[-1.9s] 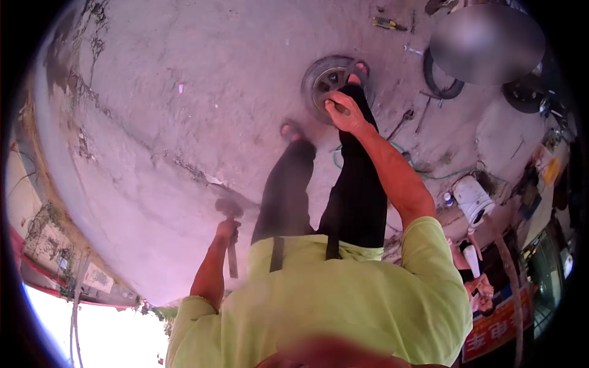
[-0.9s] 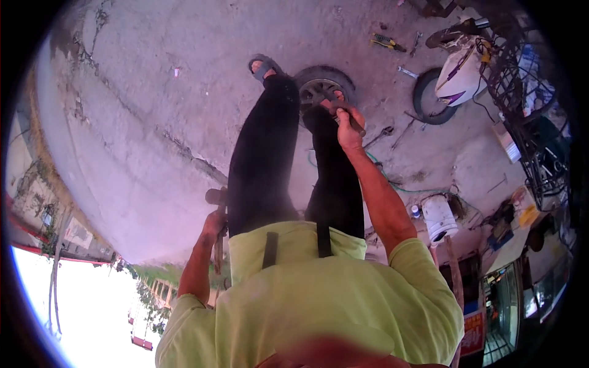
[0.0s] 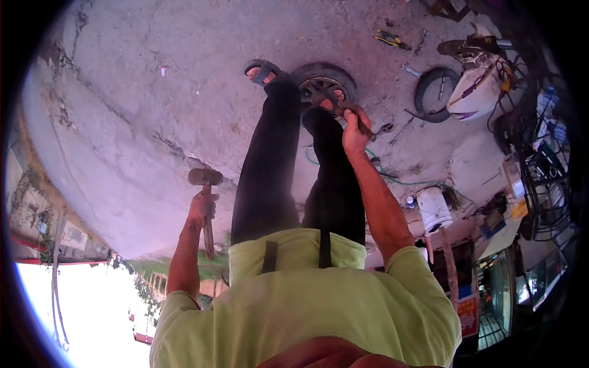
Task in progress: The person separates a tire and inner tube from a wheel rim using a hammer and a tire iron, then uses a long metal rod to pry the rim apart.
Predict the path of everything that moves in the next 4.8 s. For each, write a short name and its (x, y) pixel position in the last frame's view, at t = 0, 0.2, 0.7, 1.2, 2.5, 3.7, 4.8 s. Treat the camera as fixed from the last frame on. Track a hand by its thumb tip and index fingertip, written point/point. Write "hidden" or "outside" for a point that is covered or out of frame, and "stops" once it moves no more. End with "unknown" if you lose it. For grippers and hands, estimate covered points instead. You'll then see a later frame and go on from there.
sledgehammer with wooden handle: (206, 190) (211, 178) (209, 167) (217, 157) (214, 144) (242, 185) (252, 149)
long metal tire iron: (346, 110) (344, 107) (326, 98) (317, 103) (278, 105) (294, 132) (286, 111)
left hand: (217, 196)/(213, 197) (221, 185)/(216, 187) (219, 172)/(216, 175) (229, 163)/(225, 165) (227, 166)/(222, 161) (257, 200)/(253, 208) (260, 169)/(255, 153)
right hand: (349, 112)/(342, 105) (347, 104)/(341, 98) (324, 98)/(319, 92) (312, 102)/(306, 99) (276, 103)/(274, 100) (288, 127)/(282, 123) (281, 112)/(275, 108)

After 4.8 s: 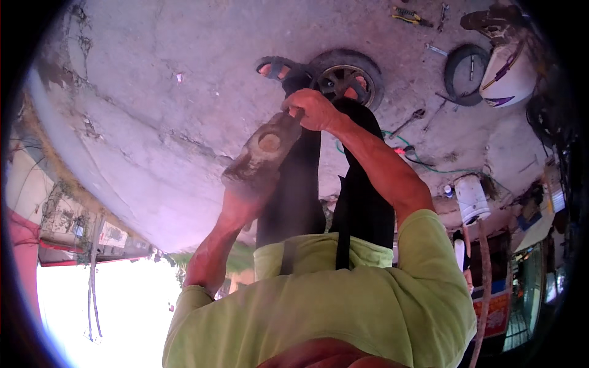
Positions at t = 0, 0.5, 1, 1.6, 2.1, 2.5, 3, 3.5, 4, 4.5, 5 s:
sledgehammer with wooden handle: (261, 158) outside (198, 226) (269, 158) outside (202, 177) (256, 175) (160, 203) (210, 181) (263, 163) (187, 281)
left hand: (271, 179)/(265, 162) (186, 300)/(187, 278) (236, 227)/(233, 225) (278, 185)/(270, 177) (195, 330)/(188, 307) (229, 188)/(225, 194) (266, 192)/(260, 181) (205, 211)/(198, 203) (245, 189)/(245, 197) (270, 180)/(265, 184) (241, 229)/(239, 225)

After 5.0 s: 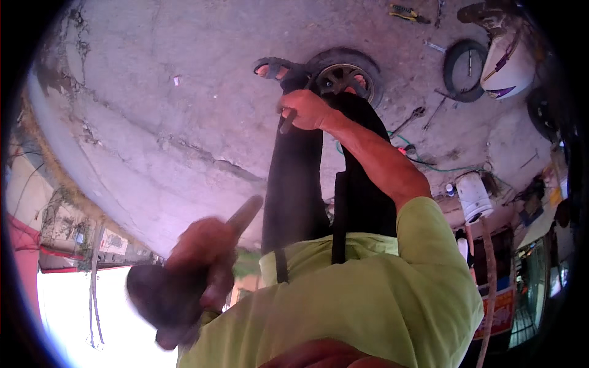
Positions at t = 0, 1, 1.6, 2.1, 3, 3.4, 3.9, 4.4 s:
sledgehammer with wooden handle: (179, 285) (231, 163) (221, 200) (225, 109) (226, 90) stops
long metal tire iron: (292, 116) (318, 117) (337, 172) (294, 157) (302, 159) (313, 158) (314, 145) (323, 151)
left hand: (239, 229)/(237, 225) (254, 176)/(251, 180) (232, 203)/(229, 205) (220, 126)/(214, 123) (304, 128)/(311, 133) (310, 129)/(316, 136) (313, 120)/(316, 127) (320, 114)/(327, 124)
right hand: (285, 114)/(281, 112) (309, 112)/(304, 109) (325, 174)/(317, 173) (287, 165)/(281, 161) (304, 187)/(297, 167) (320, 184)/(307, 181) (318, 167)/(308, 167) (327, 182)/(312, 178)

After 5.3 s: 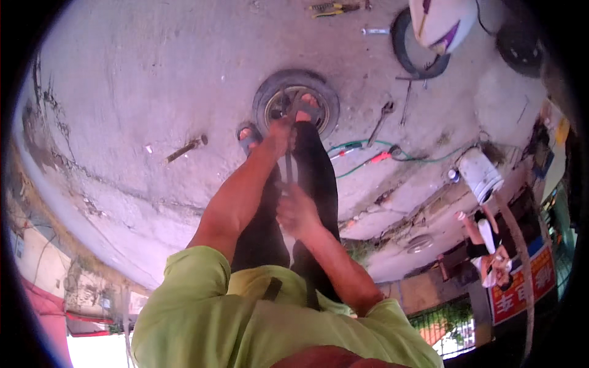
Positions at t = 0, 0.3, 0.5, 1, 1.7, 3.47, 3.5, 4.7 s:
long metal tire iron: (288, 155) (308, 166) (315, 158) (316, 147) (325, 160) (319, 184) (320, 185) (270, 189)
left hand: (293, 115)/(299, 124) (309, 123)/(315, 133) (318, 119)/(321, 129) (319, 120)/(318, 130) (323, 141)/(319, 141) (322, 165)/(319, 169) (323, 166)/(321, 170) (277, 165)/(277, 169)
right hand: (296, 182)/(280, 183) (317, 198)/(301, 195) (323, 187)/(314, 182) (318, 182)/(309, 180) (348, 189)/(338, 184) (330, 217)/(322, 211) (328, 221)/(320, 215) (273, 229)/(266, 226)

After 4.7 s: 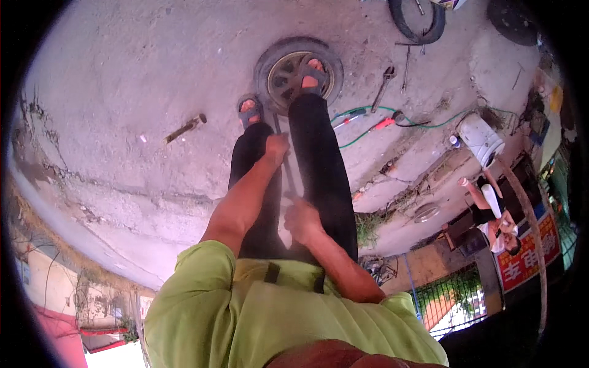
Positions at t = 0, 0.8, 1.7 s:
long metal tire iron: (284, 158) (304, 166) (309, 153)
left hand: (288, 136)/(288, 140) (308, 143)/(308, 149) (311, 143)/(308, 149)
right hand: (295, 197)/(287, 196) (309, 191)/(298, 193) (306, 199)/(296, 203)

